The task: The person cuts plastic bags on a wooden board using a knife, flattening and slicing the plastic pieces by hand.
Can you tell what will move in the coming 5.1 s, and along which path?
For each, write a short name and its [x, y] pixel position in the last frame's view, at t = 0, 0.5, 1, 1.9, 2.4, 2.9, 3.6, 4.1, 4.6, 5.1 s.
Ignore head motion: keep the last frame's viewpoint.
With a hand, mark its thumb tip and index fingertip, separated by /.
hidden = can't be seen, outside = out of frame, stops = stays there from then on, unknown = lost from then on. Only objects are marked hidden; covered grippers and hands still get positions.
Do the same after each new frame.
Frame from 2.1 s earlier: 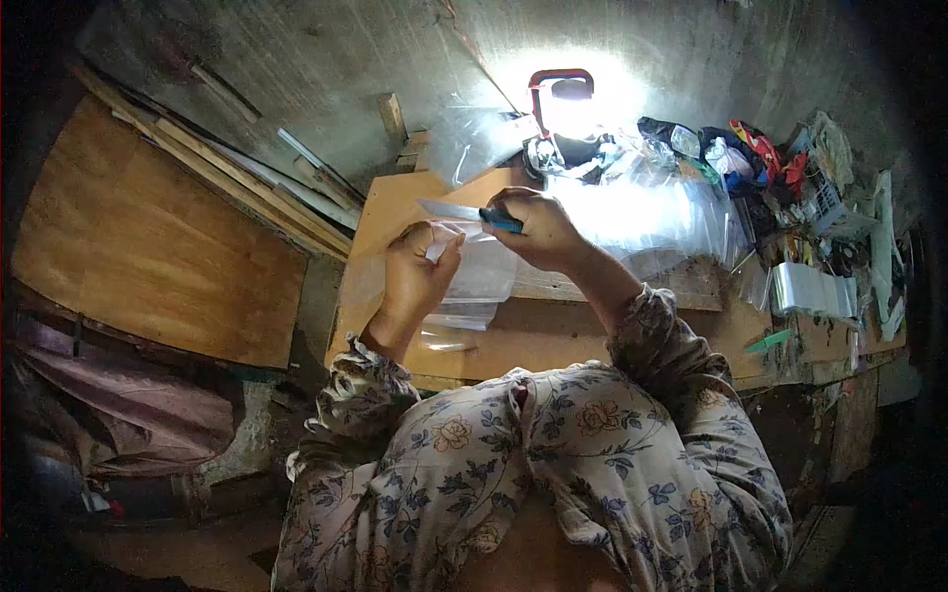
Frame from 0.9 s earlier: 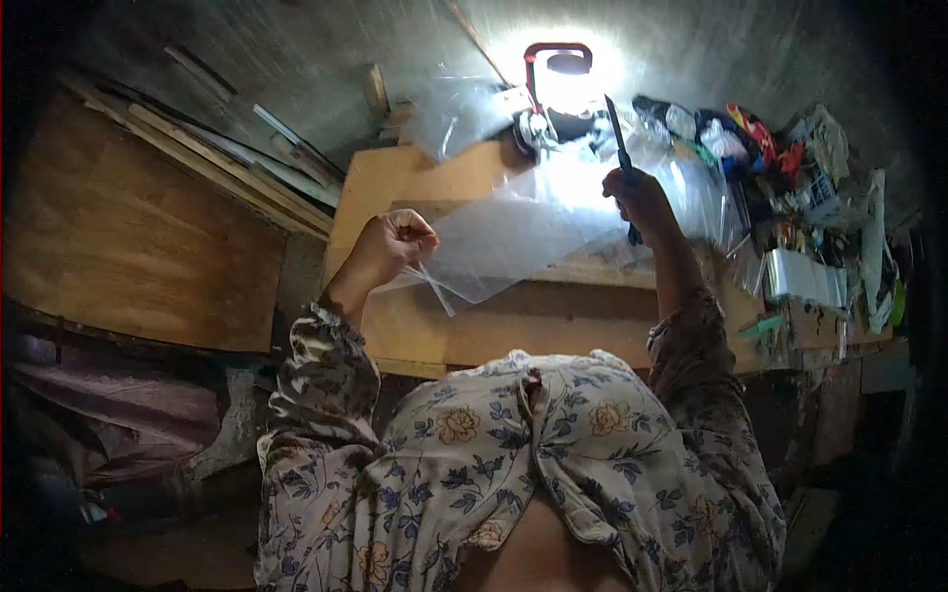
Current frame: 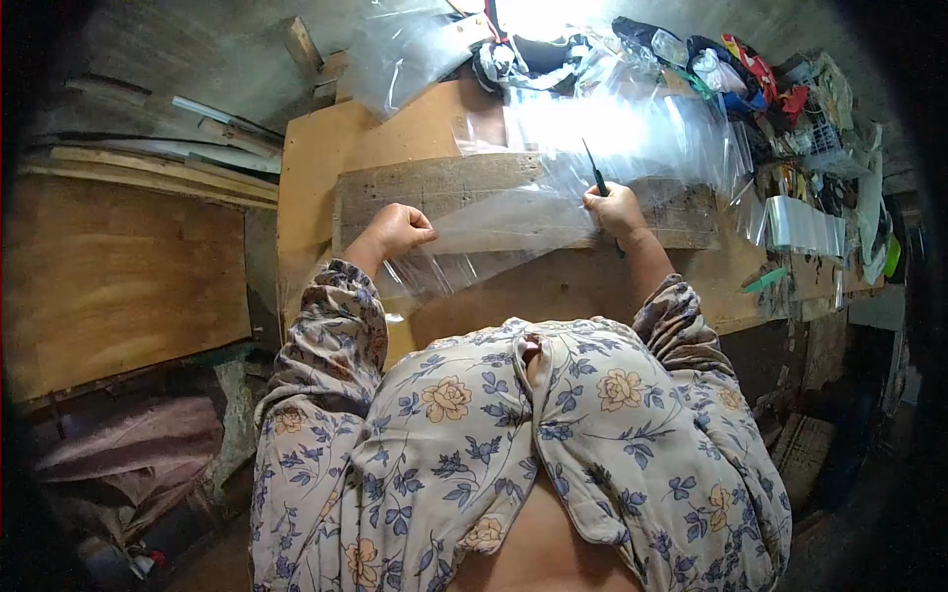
blue-handled utility knife: [600, 181] [591, 181] [560, 218] [582, 201] [632, 303] [621, 278] [613, 206] [574, 185] [625, 150] [554, 214]
long clear plastic strip: [490, 237] [496, 229] [476, 243] [462, 247] [463, 240] [460, 238] [444, 243] [429, 248] [402, 267] [385, 283]
clear plastic bag piece: hidden hidden hidden hidden hidden hidden hidden [528, 216] [596, 183] hidden
left hand: [433, 236]/[427, 236] [434, 224]/[427, 226] [412, 233]/[396, 227] [595, 252]/[589, 213] [579, 239]/[592, 216] [576, 242]/[593, 216] [575, 246]/[590, 206] [555, 236]/[547, 182] [519, 243]/[508, 205] [329, 291]/[409, 253]
right hand: [584, 195]/[585, 201] [584, 192]/[588, 195] [581, 224]/[573, 214] [601, 232]/[597, 177] [638, 330]/[644, 302] [626, 303]/[632, 278] [613, 231]/[617, 211] [583, 209]/[588, 186] [608, 168]/[617, 145] [548, 223]/[548, 211]

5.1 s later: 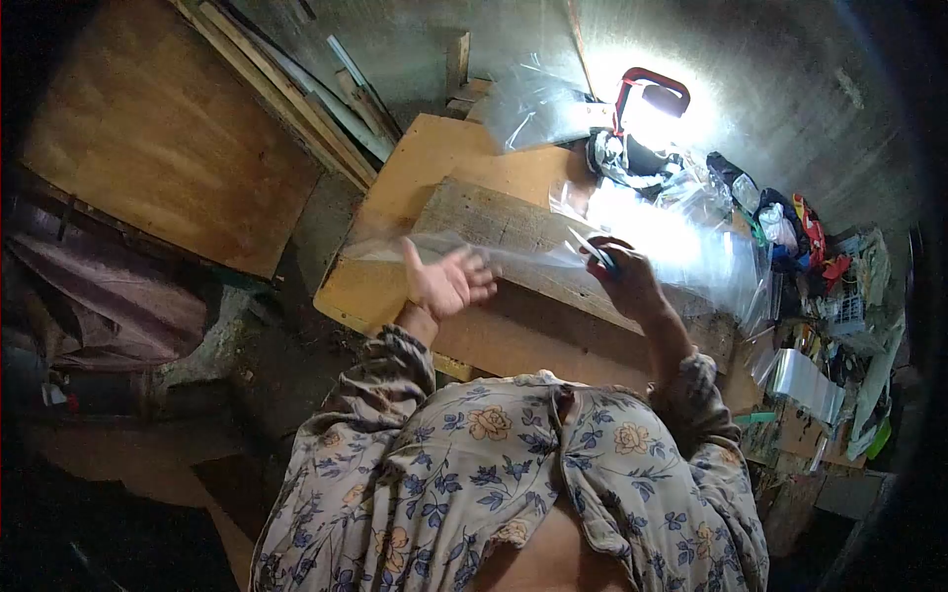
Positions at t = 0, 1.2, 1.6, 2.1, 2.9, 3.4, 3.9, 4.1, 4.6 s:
blue-handled utility knife: [600, 256] [653, 247] [609, 228] [591, 207] [738, 185] [661, 262] [616, 262] [617, 281] [619, 263]
long clear plastic strip: [452, 255] [555, 276] [550, 282] [541, 272] [572, 238] [567, 258] [556, 257] [551, 262] [523, 243]
left hand: [409, 235]/[479, 244] [570, 237]/[562, 230] [567, 242]/[570, 235] [548, 242]/[546, 228] [507, 238]/[505, 238] [506, 238]/[499, 237] [509, 233]/[502, 223] [507, 233]/[500, 220] [608, 314]/[615, 282]
right hand: [594, 260]/[597, 252] [608, 249]/[617, 236] [595, 253]/[609, 229] [589, 225]/[603, 210] [711, 199]/[707, 207] [645, 264]/[644, 266] [623, 275]/[625, 270] [620, 297]/[622, 273] [622, 292]/[629, 247]

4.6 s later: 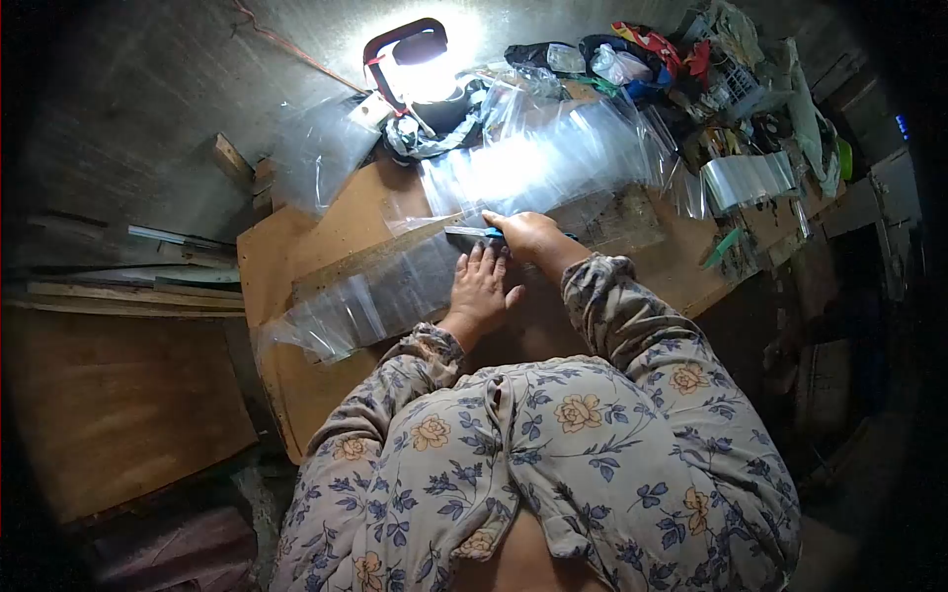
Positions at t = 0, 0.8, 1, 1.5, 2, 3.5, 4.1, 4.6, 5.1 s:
blue-handled utility knife: [490, 232] [540, 300] [524, 283] [514, 245] [468, 227] [563, 271] [461, 219] [500, 224] [403, 251]
long clear plastic strip: [393, 290] [380, 295] [378, 293] [373, 292] [358, 298] [388, 293] [402, 339] [406, 323] [392, 347]
left hand: [516, 287]/[500, 253] [491, 266]/[501, 240] [489, 269]/[495, 235] [492, 268]/[491, 229] [450, 270]/[436, 234] [283, 238]/[314, 210] [389, 322]/[386, 319] [393, 307]/[389, 299] [392, 306]/[378, 291]
right hand: [513, 255]/[488, 209] [554, 322]/[551, 297] [535, 303]/[534, 281] [524, 262]/[522, 243] [477, 242]/[486, 233] [548, 290]/[540, 282] [418, 274]/[423, 245] [452, 251]/[459, 232] [404, 278]/[411, 252]

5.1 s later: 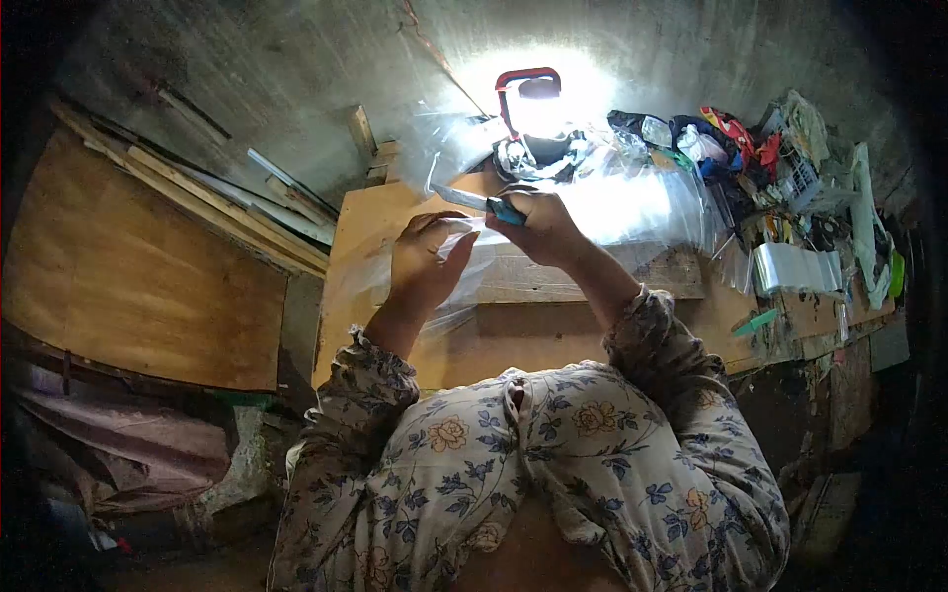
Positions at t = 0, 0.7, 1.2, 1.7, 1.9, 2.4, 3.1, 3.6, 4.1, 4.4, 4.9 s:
blue-handled utility knife: [493, 207] [553, 87] [588, 217] [552, 250] [558, 261] [553, 245] [588, 318] [576, 284] [546, 236] [575, 230] [519, 235]
long clear plastic strip: [462, 271] [447, 224] [501, 262] [494, 272] [493, 273] [459, 270] [449, 270] [452, 265] [444, 261] [425, 267] [414, 288]
clear plastic bag piece: hidden hidden hidden hidden hidden hidden hidden hidden [491, 253] [525, 257] hidden
left hand: [474, 238]/[468, 224] [420, 253]/[419, 255] [441, 263]/[438, 263] [449, 262]/[441, 257] [450, 262]/[438, 256] [557, 288]/[554, 261] [550, 274]/[560, 257] [549, 277]/[559, 251] [537, 264]/[539, 234] [487, 273]/[479, 236] [478, 282]/[468, 254]
right hand: [489, 224]/[498, 212] [534, 108]/[542, 113] [573, 225]/[572, 228] [563, 257]/[564, 254] [570, 266]/[564, 254] [573, 277]/[556, 230] [595, 340]/[597, 317] [580, 301]/[582, 282] [542, 249]/[556, 235] [576, 240]/[581, 238] [517, 250]/[535, 234]

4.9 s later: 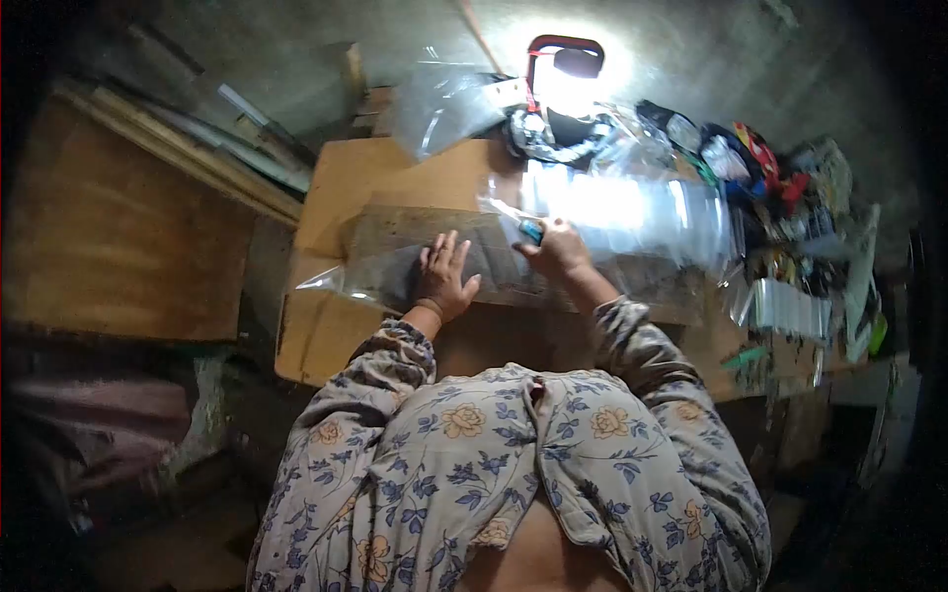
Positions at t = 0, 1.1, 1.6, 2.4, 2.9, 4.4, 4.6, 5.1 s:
blue-handled utility knife: [527, 228] [577, 206] [509, 234] [418, 258] [438, 106] [524, 253] [522, 245] [522, 232]
long clear plastic strip: [398, 274] [483, 322] [432, 332] [406, 337] [399, 230] [456, 264] [453, 260] [405, 265]
left hand: [473, 274]/[466, 241] [460, 252]/[504, 232] [386, 314]/[374, 306] [378, 295]/[372, 296] [389, 267]/[385, 255] [416, 257]/[400, 248] [415, 250]/[403, 234] [519, 276]/[519, 248]
right hand: [523, 246]/[545, 228] [549, 238]/[541, 213] [467, 269]/[470, 242] [430, 273]/[434, 252] [436, 134]/[459, 113] [536, 256]/[529, 250] [536, 267]/[522, 234] [534, 260]/[528, 216]

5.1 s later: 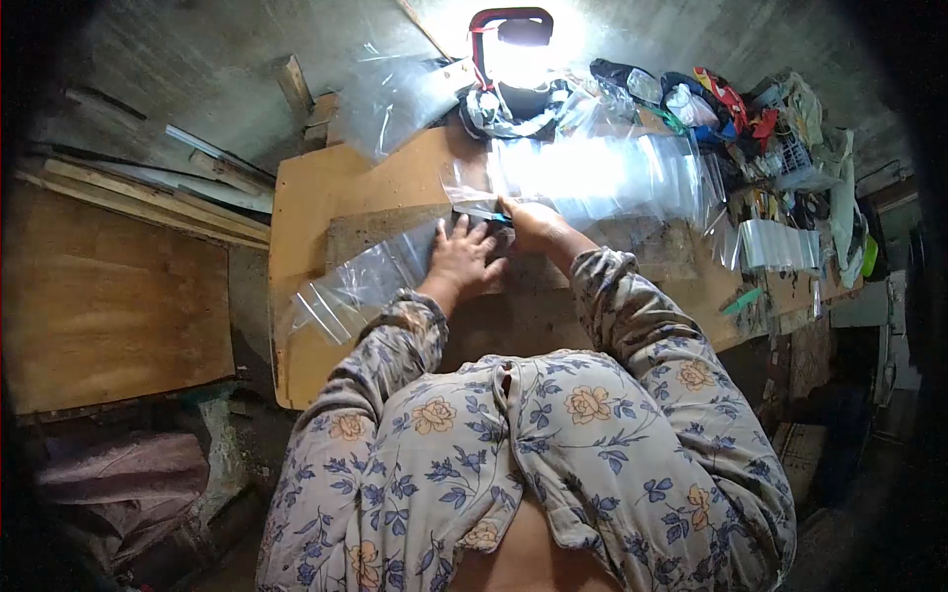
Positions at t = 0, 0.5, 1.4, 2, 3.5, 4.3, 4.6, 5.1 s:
blue-handled utility knife: [496, 216] [549, 300] [517, 194] [646, 152] [483, 206] [491, 205] [411, 249] [354, 129]
long clear plastic strip: [382, 274] [380, 275] [376, 273] [376, 278] [428, 336] [401, 306] [396, 320] [363, 268]
clear plastic bag piece: hidden hidden [425, 247] [563, 203] hidden hidden hidden hidden
left hand: [501, 263]/[495, 233] [492, 256]/[502, 232] [490, 256]/[491, 216] [425, 277]/[398, 243] [390, 321]/[440, 284] [373, 305]/[369, 298] [378, 302]/[376, 293] [373, 292]/[362, 281]
right hand: [513, 242]/[499, 198] [561, 324]/[559, 297] [520, 209]/[527, 194] [641, 164]/[644, 161] [465, 243]/[453, 216] [459, 238]/[463, 209] [417, 272]/[414, 237] [371, 164]/[384, 115]

